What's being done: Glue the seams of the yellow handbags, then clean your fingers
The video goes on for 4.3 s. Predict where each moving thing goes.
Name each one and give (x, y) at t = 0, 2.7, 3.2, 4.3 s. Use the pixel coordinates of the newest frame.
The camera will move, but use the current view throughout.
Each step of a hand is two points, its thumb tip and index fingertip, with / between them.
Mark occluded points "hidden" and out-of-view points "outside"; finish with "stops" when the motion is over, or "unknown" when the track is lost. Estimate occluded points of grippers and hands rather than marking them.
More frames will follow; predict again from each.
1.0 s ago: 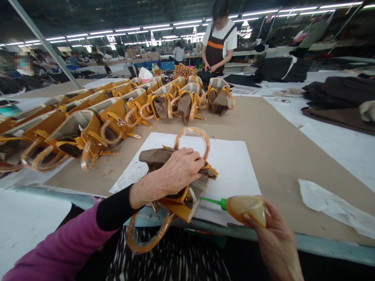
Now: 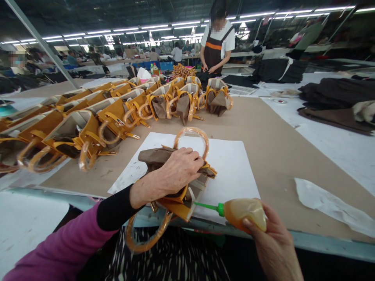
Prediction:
yellow handbag with brown lining: (175, 183) (217, 108) stops
glue bottle with green nozzle: (243, 213) hidden (278, 208) (290, 186)
left hand: (200, 173)/(197, 170) (231, 138)/(225, 137) (304, 240)/(299, 208) (300, 175)/(300, 181)

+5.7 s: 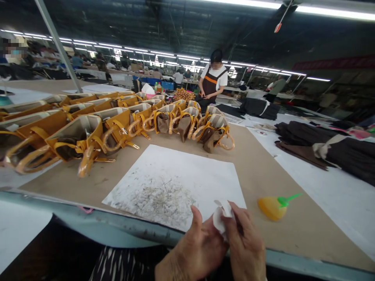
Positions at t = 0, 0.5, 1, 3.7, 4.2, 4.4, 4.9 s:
white wiping tissue: (222, 217) (220, 215) (248, 231) (313, 225) stops
left hand: (193, 203)/(237, 207) (188, 205)/(229, 202) (188, 273)/(222, 201) (194, 200)/(219, 206) (208, 226)/(220, 220) (221, 248)/(236, 239) (192, 220)/(220, 228)
right hand: (225, 212)/(224, 203) (222, 205)/(220, 205) (246, 214)/(245, 216) outside/(321, 237) (316, 273)/(248, 230) outside/(248, 261) (217, 235)/(216, 271)

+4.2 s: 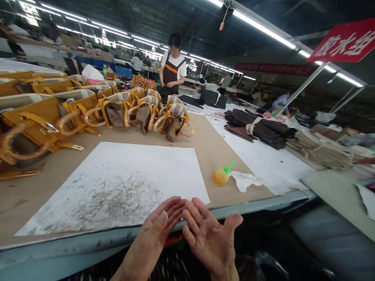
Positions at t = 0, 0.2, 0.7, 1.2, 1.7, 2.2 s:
left hand: (164, 210)/(177, 200) (171, 227)/(188, 212) (144, 211)/(175, 208) (101, 204)/(148, 194) (78, 220)/(129, 213) (6, 257)/(66, 229)
right hand: (241, 213)/(199, 200) (231, 224)/(196, 227) (171, 215)/(172, 247) outside/(108, 243) (168, 210)/(167, 195) outside/(99, 262)

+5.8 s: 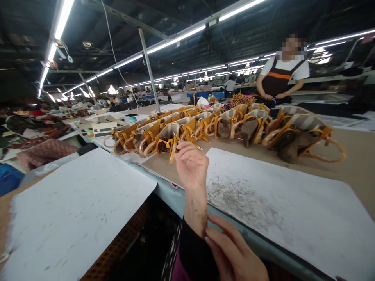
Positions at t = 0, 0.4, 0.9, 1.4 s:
left hand: (184, 148)/(177, 148) (187, 149)/(186, 147) (189, 154)/(199, 150) (189, 155)/(197, 151)
right hand: (214, 241)/(203, 234) (209, 222)/(208, 215) (222, 231)/(228, 251) (240, 221)/(233, 225)

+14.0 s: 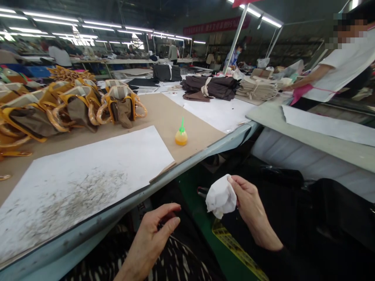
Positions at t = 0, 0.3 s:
white wiping tissue: (221, 197) (206, 209)
left hand: (177, 217)/(180, 209) (201, 212)/(194, 191)
right hand: (228, 178)/(226, 187) (210, 189)/(209, 198)

